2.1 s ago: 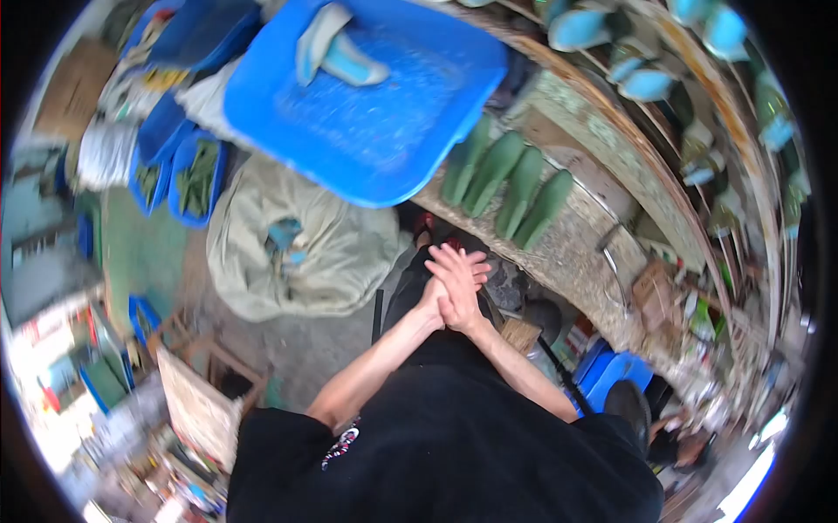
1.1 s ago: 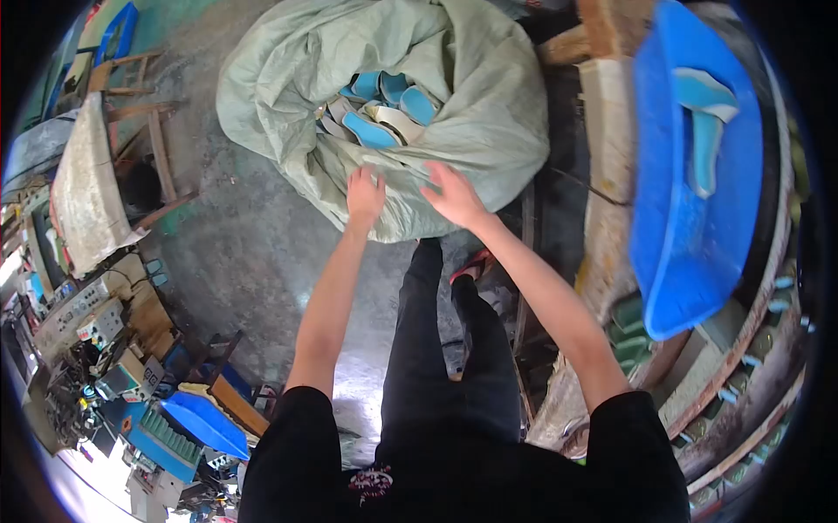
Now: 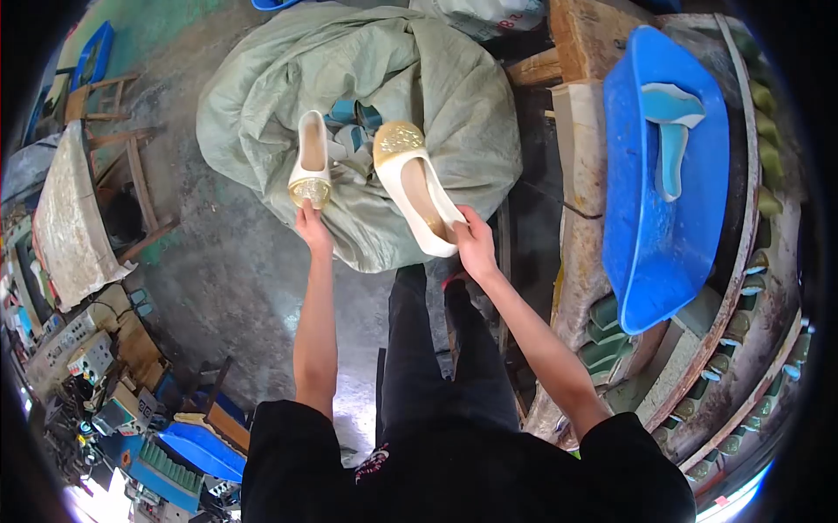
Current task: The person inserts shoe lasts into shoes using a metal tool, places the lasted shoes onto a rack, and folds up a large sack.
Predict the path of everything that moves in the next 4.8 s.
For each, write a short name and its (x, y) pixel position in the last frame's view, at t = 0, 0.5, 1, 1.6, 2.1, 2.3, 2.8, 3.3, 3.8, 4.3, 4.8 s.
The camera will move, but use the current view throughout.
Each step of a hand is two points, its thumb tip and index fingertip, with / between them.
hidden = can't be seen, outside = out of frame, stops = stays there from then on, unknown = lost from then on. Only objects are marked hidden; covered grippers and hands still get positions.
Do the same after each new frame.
white flat shoe with gold toe: (310, 162) (466, 374) (541, 470) (586, 430) (683, 446) (678, 465) (640, 484) (638, 477) (605, 456) (633, 451) (631, 450)
white flat shoe with gold toe: (416, 187) (604, 297) (662, 263) stops
green plastic shoe last: (605, 350) (605, 350) (605, 350) (624, 367) (614, 477) (603, 494) (610, 508) (613, 496) (585, 472) (615, 472) (615, 475)
left hand: (303, 200)/(312, 196) (357, 459)/(335, 403) (612, 426)/(601, 386) (627, 434)/(606, 387) (687, 452)/(704, 431) (672, 475)/(693, 451) (642, 491)/(647, 474) (646, 466)/(645, 456) (604, 388)/(623, 380) (643, 435)/(639, 428) (640, 429)/(634, 422)
right hand: (458, 222)/(452, 210) (644, 401)/(653, 374) (622, 381)/(625, 371) (618, 382)/(616, 367) (593, 505)/(599, 489) (581, 520)/(592, 511) (595, 518)/(606, 519) (602, 506)/(609, 506) (589, 484)/(588, 479) (607, 483)/(615, 480) (609, 485)/(615, 481)

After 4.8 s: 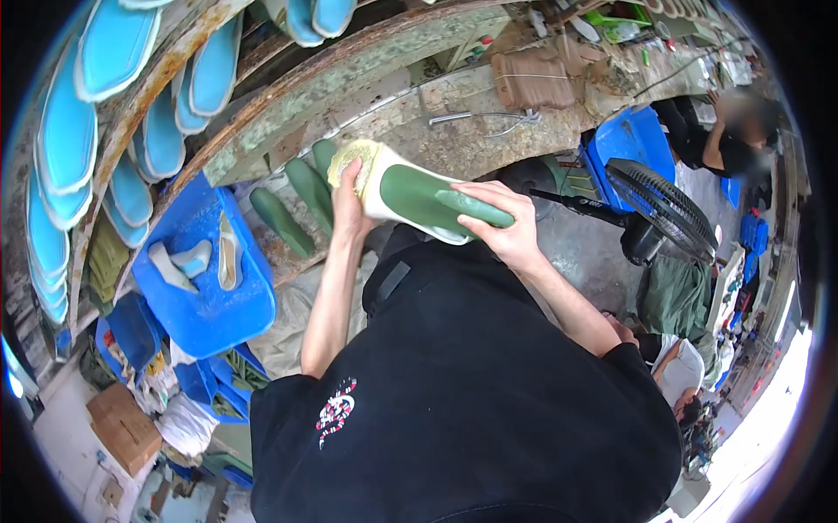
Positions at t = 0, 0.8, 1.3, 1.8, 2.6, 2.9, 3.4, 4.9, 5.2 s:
white flat shoe with gold toe: (380, 183) (457, 219) (381, 136) (404, 131) (394, 121) (393, 125) (393, 125) (418, 141) (419, 141)
green plastic shoe last: (439, 203) (454, 171) (431, 145) (438, 144) (431, 140) (430, 147) (427, 138) (440, 147) (448, 151)
metal shoehorn tool: (435, 114) (435, 114) (437, 114) (471, 170) (449, 155) (447, 158) (446, 153) (454, 164) (452, 163)
left hand: (354, 160)/(363, 153) (445, 205)/(437, 183) (423, 159)/(421, 134) (432, 159)/(429, 133) (421, 156)/(423, 130) (417, 161)/(421, 134) (424, 165)/(428, 136) (419, 113)/(408, 114) (427, 117)/(420, 118)
right hand: (462, 218)/(460, 189) (470, 204)/(472, 185) (450, 126)/(447, 112) (477, 178)/(480, 182) (460, 160)/(461, 158) (456, 164)/(458, 163) (457, 162)/(457, 160) (464, 166)/(464, 166) (462, 169)/(465, 168)

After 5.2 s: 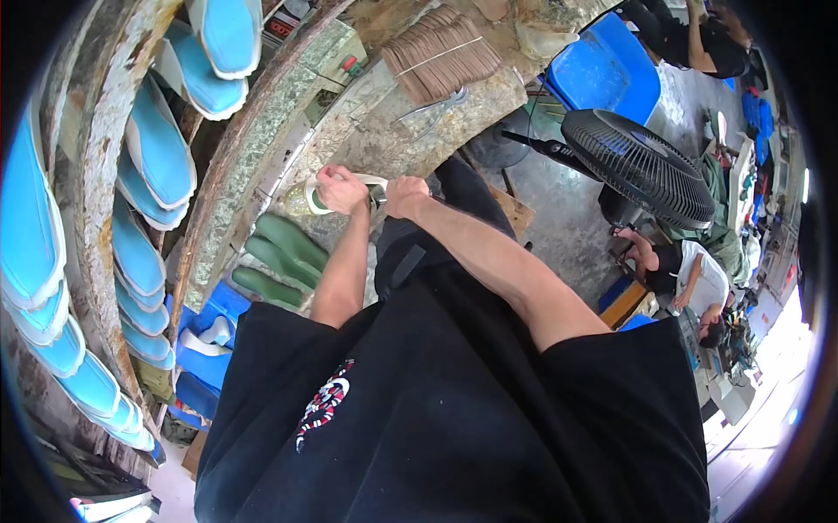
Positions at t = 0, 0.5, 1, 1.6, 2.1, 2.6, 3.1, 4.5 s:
white flat shoe with gold toe: (338, 195) (326, 194) (369, 193) (350, 355) (382, 414) (387, 390) outside hidden
white flat shoe with gold toe: (242, 334) (242, 334) (242, 334) (242, 334) (242, 334) (242, 334) (242, 334) (254, 310)
green plastic shoe last: (367, 196) (337, 195) (358, 199) (318, 357) (352, 395) hidden hidden hidden
metal shoehorn tool: (381, 196) (382, 199) (361, 153) (364, 178) stops
left hand: (335, 166)/(329, 168) (335, 165)/(332, 165) (374, 210)/(357, 179) (360, 377)/(340, 337) (358, 467)/(356, 389) (342, 440)/(347, 363) (394, 498)/(278, 505) (250, 323)/(245, 321)
right hand: (391, 203)/(396, 194) (402, 207)/(409, 202) (381, 164)/(378, 154) (366, 250)/(336, 213) (392, 373)/(370, 377) (401, 385)/(395, 365) (507, 349)/(423, 314) (284, 320)/(269, 298)

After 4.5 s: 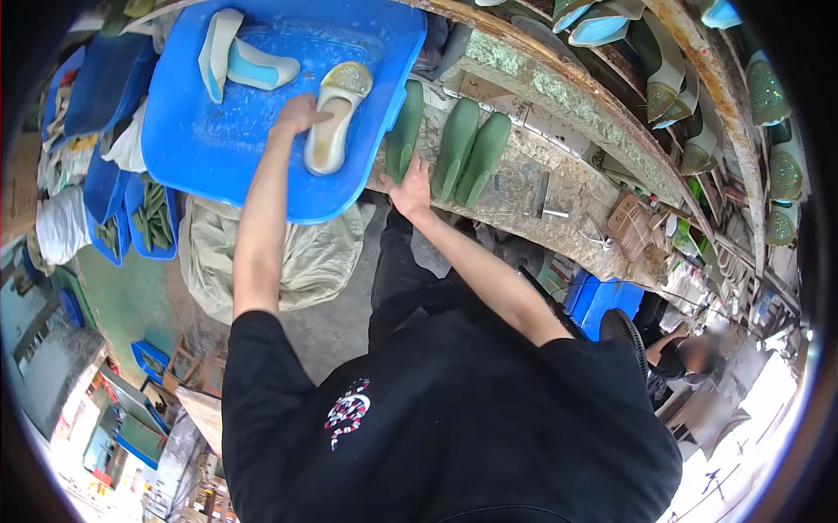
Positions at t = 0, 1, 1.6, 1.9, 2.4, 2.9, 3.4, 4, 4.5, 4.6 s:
white flat shoe with gold toe: (335, 118) (600, 197) (654, 268) (611, 290) (592, 290) (573, 244) (567, 180) (581, 196) stops
green plastic shoe last: (403, 129) (620, 292) (647, 328) (628, 311) (616, 267) (582, 217) (575, 221) (579, 216) (580, 223) (580, 223)
metal shoehorn tool: (546, 203) (546, 203) (546, 203) (546, 203) (543, 203) (539, 203) (575, 258) (569, 229) stops
left hand: (325, 118)/(314, 107) (608, 270)/(586, 208) (669, 259)/(660, 246) (606, 281)/(630, 240) (591, 282)/(591, 260) (579, 243)/(575, 210) (561, 224)/(583, 210) (569, 220)/(585, 205) stops
right hand: (388, 175)/(420, 146) (606, 333)/(641, 311) (635, 351)/(656, 341) (633, 320)/(635, 306) (623, 305)/(621, 285) (546, 224)/(554, 210) (576, 270)/(570, 278) (578, 241)/(576, 240) stops

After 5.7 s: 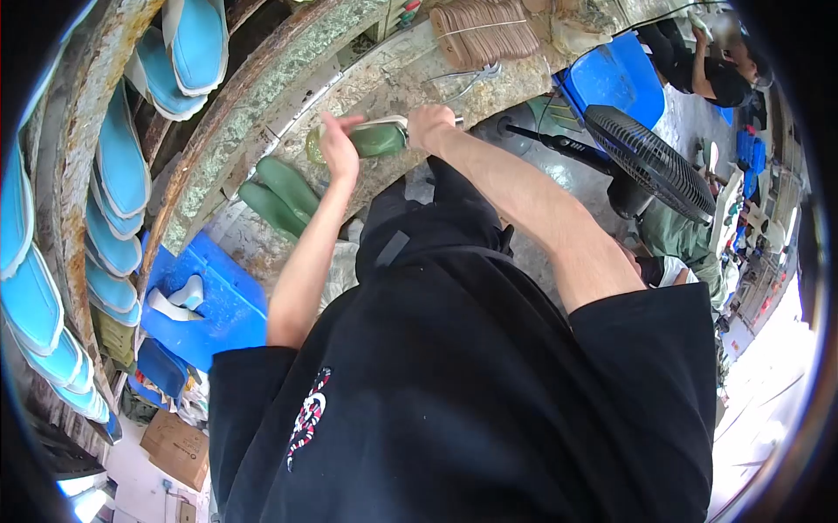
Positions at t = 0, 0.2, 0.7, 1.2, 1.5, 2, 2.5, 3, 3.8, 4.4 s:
white flat shoe with gold toe: (351, 137) (353, 137) (362, 137) (364, 132) (368, 128) (384, 132) (384, 272) (431, 325) (713, 99) hidden
green plastic shoe last: (375, 139) (380, 139) (397, 138) (381, 135) (382, 131) (407, 127) (338, 265) (408, 279) hidden hidden
metal shoehorn tool: (409, 128) (411, 131) (422, 139) (417, 138) (423, 139) (436, 99) (366, 106) stops
left hand: (325, 114)/(360, 120) (329, 113)/(337, 114) (367, 105)/(360, 106) (381, 100)/(375, 104) (386, 97)/(381, 100) (416, 146)/(405, 115) (383, 312)/(374, 241) (392, 372)/(415, 280) (615, 252)/(640, 152) unknown
right hand: (419, 137)/(420, 130) (420, 135)/(419, 127) (431, 136)/(432, 132) (438, 136)/(436, 135) (440, 140)/(442, 140) (464, 117)/(461, 109) (399, 180)/(370, 139) (432, 303)/(426, 278) (735, 142)/(688, 29) (563, 137)/(534, 120)

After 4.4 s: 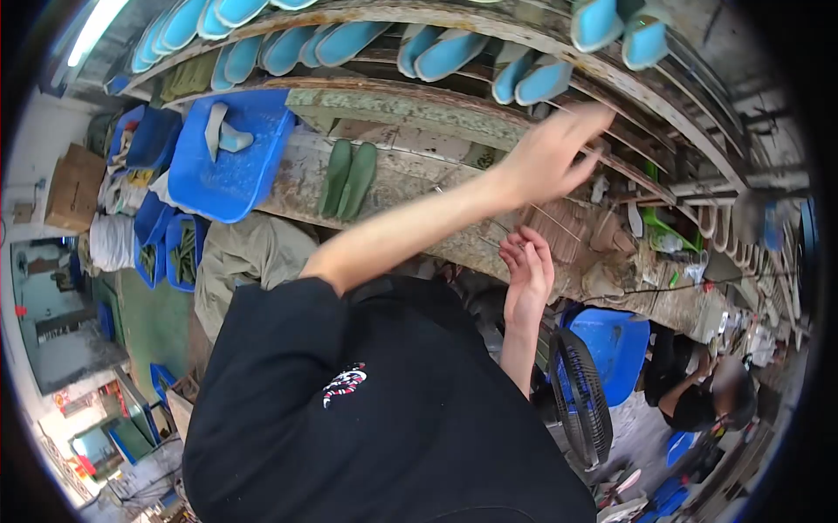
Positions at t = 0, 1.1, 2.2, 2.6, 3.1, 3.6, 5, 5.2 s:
white flat shoe with gold toe: (236, 139) (233, 144) (246, 182) (286, 219) (319, 165) (362, 132) (407, 222) (376, 170)
green plastic shoe last: (357, 180) (357, 180) (291, 284) (322, 319) (323, 239) (356, 192) (406, 207) (415, 197)
metal shoehorn tool: (447, 191) (447, 191) (447, 191) (447, 191) (447, 191) (447, 191) (447, 191) (459, 203)
left hand: (598, 158)/(608, 116) (229, 143)/(223, 145) (233, 208)/(234, 183) (273, 273)/(277, 224) (296, 130)/(337, 126) (353, 113)/(383, 117) (392, 214)/(406, 191) (402, 202)/(413, 177)
right hand: (531, 244)/(524, 229) (320, 205)/(330, 202) (295, 339)/(311, 316) (320, 374)/(339, 359) (309, 279)/(328, 263) (344, 226)/(365, 206) (439, 201)/(451, 191) (451, 219)/(458, 214)

